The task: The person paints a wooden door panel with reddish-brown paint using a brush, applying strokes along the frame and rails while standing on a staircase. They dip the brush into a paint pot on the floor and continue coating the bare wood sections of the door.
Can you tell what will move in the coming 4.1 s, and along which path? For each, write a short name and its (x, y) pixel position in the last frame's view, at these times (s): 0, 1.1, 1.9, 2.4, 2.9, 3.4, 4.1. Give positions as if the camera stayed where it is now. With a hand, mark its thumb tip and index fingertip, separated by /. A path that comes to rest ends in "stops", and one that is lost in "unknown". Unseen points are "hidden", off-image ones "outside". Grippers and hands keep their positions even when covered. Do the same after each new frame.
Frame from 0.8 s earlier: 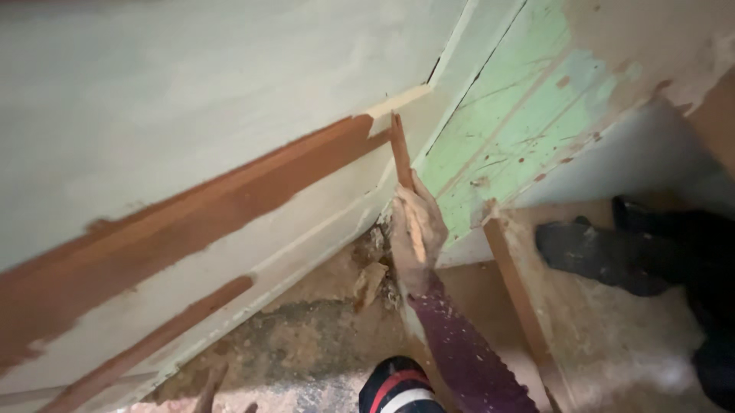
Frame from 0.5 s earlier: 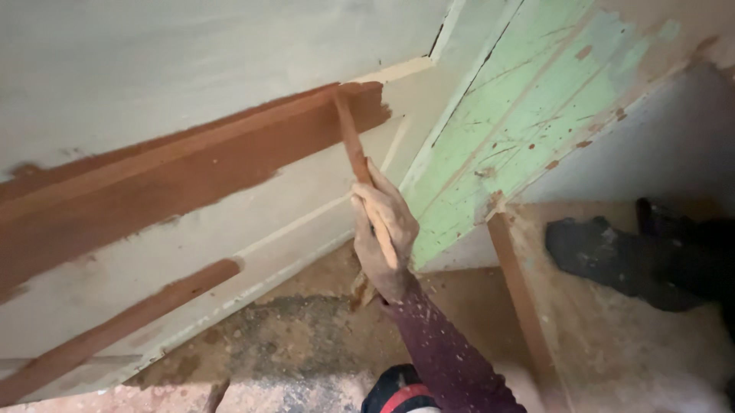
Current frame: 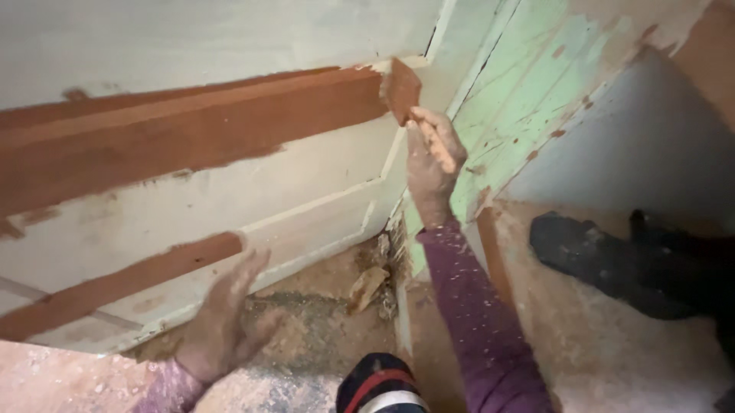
wooden-handled paintbrush: (416, 117) (418, 110) (392, 114) (413, 115) (419, 109) (411, 110) (399, 117)
left hand: (276, 319)/(257, 258) (293, 126)/(299, 92) (291, 128)/(294, 88) (303, 148)/(288, 96) (334, 138)/(325, 69) (338, 134)/(329, 72) (330, 136)/(321, 77)
right hand: (412, 124)/(419, 111) (409, 120)/(410, 108) (384, 128)/(384, 112) (404, 121)/(406, 109) (412, 114)/(414, 102) (407, 115)/(409, 104) (405, 120)/(405, 112)

